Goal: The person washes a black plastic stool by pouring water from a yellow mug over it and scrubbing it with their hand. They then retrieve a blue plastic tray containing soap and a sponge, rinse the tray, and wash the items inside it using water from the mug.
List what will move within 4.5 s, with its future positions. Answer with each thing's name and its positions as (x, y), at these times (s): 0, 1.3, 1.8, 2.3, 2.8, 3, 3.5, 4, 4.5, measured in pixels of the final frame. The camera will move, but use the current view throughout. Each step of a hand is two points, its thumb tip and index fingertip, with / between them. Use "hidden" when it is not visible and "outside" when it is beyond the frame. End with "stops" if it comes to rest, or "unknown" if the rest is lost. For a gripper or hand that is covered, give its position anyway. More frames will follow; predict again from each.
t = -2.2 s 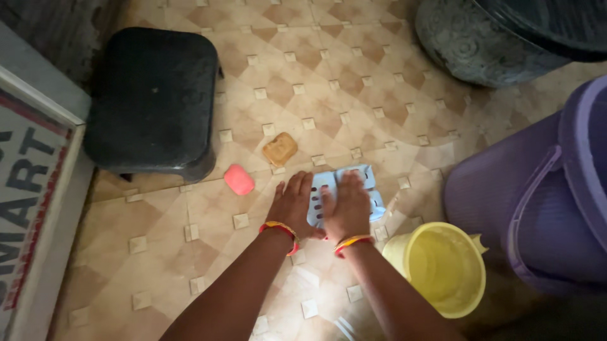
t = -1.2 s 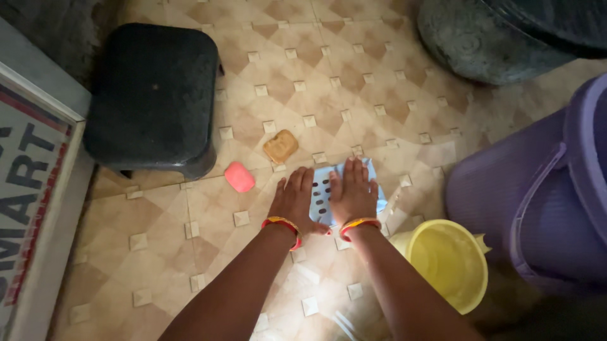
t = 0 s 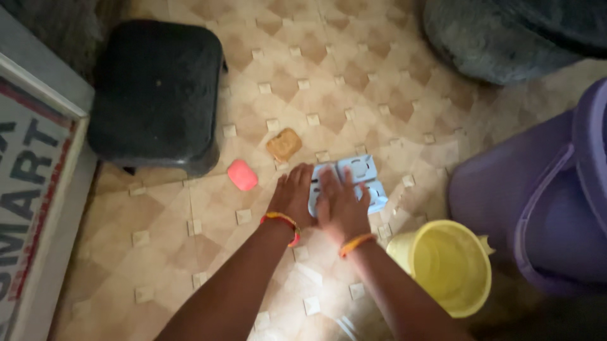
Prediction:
light blue plastic soap tray: (345, 187) (346, 187) (347, 187) (346, 185) (342, 187) (335, 190) (330, 191) (324, 190) (322, 179)
yellow plastic mug: (443, 265) (443, 265) (443, 265) (443, 265) (443, 265) (443, 265) (443, 265) (434, 248) (426, 234)
left hand: (320, 219)/(310, 166) (322, 228)/(313, 167) (325, 228)/(314, 167) (324, 219)/(310, 165) (321, 224)/(304, 168) (322, 232)/(299, 172) (321, 235)/(294, 174) (324, 232)/(287, 176) (329, 213)/(306, 175)
right hand: (324, 199)/(323, 175) (312, 199)/(323, 163) (314, 181)/(321, 164) (325, 209)/(328, 186) (320, 212)/(331, 186) (328, 221)/(343, 195) (333, 220)/(348, 197) (397, 267)/(407, 227) (424, 264)/(409, 233)

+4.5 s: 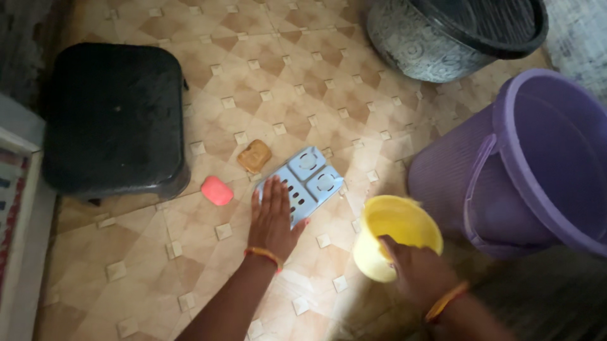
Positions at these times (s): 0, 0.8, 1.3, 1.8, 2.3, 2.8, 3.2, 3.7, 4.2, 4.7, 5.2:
light blue plastic soap tray: (300, 187) (295, 187) (289, 179) (286, 173) (268, 172) (266, 170) (271, 174) (286, 167) (285, 172) (279, 169) (285, 164)
yellow plastic mug: (396, 237) (410, 224) (561, 138) (524, 138) (494, 139) (470, 139) (579, 60) (339, 166) (339, 193) (320, 191) (388, 207)
left hand: (307, 220)/(284, 183) (317, 214)/(317, 180) (309, 205)/(318, 182) (299, 192)/(313, 172) (289, 196)/(300, 169) (287, 194)/(297, 168) (296, 190)/(301, 170) (283, 182)/(281, 164) (264, 175)/(259, 152) (283, 182)/(280, 149) (301, 201)/(290, 145)
right hand: (395, 265)/(381, 237) (381, 220)/(363, 194) (534, 139)/(521, 125) (510, 171)/(500, 165) (457, 158)/(449, 172) (473, 154)/(475, 152) (581, 75)/(590, 68) (358, 202)/(338, 190) (356, 230)/(343, 224) (339, 225)/(326, 213) (393, 227)/(390, 213)

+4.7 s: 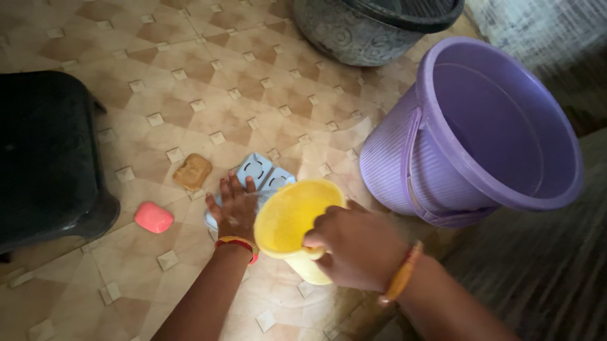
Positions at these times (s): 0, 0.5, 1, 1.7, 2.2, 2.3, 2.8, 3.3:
light blue plastic soap tray: (252, 196) (258, 191) (266, 181) (261, 198) (260, 227) (264, 228) (271, 233) (278, 239)
yellow plastic mug: (301, 228) (373, 227) (329, 268) (357, 232) (379, 254) (369, 273) (395, 273) (395, 273)
left hand: (259, 208)/(249, 175) (282, 226)/(260, 169) (252, 187)/(256, 172) (269, 223)/(270, 196) (274, 222)/(271, 195) (270, 220)/(266, 193) (276, 227)/(250, 196) (282, 232)/(250, 202)
right hand: (328, 260)/(311, 248) (383, 247)/(377, 232) (340, 299)/(337, 285) (370, 257)/(367, 243) (357, 268)/(379, 255) (349, 252)/(368, 237) (283, 251)/(285, 221) (285, 248)/(286, 221)

